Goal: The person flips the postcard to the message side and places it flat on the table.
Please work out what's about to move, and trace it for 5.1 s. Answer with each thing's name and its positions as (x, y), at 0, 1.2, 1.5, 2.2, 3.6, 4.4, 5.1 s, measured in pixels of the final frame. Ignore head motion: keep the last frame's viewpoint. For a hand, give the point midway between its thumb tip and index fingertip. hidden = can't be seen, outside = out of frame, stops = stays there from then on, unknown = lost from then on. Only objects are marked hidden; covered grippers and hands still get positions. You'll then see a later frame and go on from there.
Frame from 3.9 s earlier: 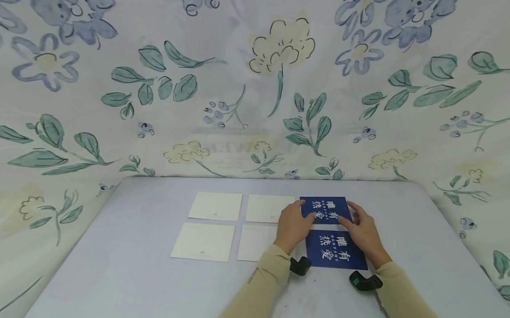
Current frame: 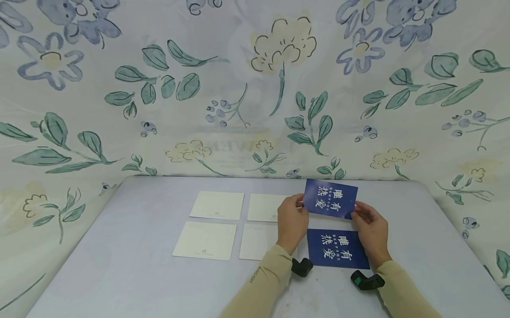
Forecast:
left hand: (290, 200) (291, 198) (290, 198) (292, 198) (297, 199) (299, 207) (297, 210)

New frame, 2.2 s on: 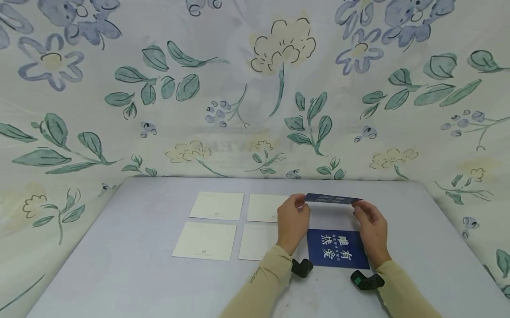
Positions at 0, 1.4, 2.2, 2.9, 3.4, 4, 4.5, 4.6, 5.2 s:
blue and white postcard: (332, 199) (333, 202) (333, 204) (331, 209) stops
left hand: (292, 198) (296, 199) (299, 207) (297, 211) stops
right hand: (342, 202) (344, 200) (348, 204) (345, 209) (342, 211) stops

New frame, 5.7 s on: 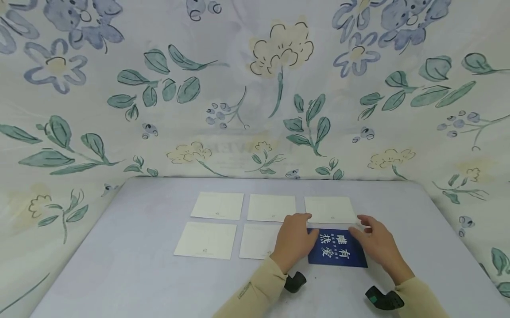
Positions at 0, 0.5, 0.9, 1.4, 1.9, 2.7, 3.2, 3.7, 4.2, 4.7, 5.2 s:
blue and white postcard: (336, 247) (336, 247) (336, 246) (335, 246) (338, 241) (338, 235) (338, 234) (339, 232) (341, 231) stops
left hand: (300, 222) (299, 233) (303, 242) (305, 242) (302, 236) (298, 231) (295, 227) (296, 226) (297, 229) stops
right hand: (340, 221) (339, 233) (337, 239) (340, 237) (352, 233) (353, 230) (352, 231) (353, 231) (353, 232) (354, 230) (356, 228)

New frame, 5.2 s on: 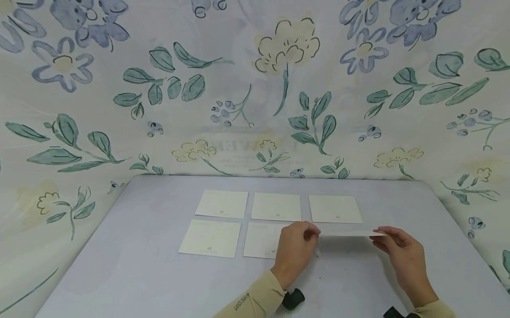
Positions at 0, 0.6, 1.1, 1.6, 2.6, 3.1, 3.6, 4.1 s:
blue and white postcard: (350, 232) (349, 237) (347, 239) (345, 242) (343, 244) stops
left hand: (304, 232) (302, 229) (305, 232) (305, 236) (303, 239) (304, 239) (304, 238) (291, 228)
right hand: (362, 228) (363, 230) (361, 232) (359, 235) (356, 238) (355, 240) (354, 241) (356, 235)

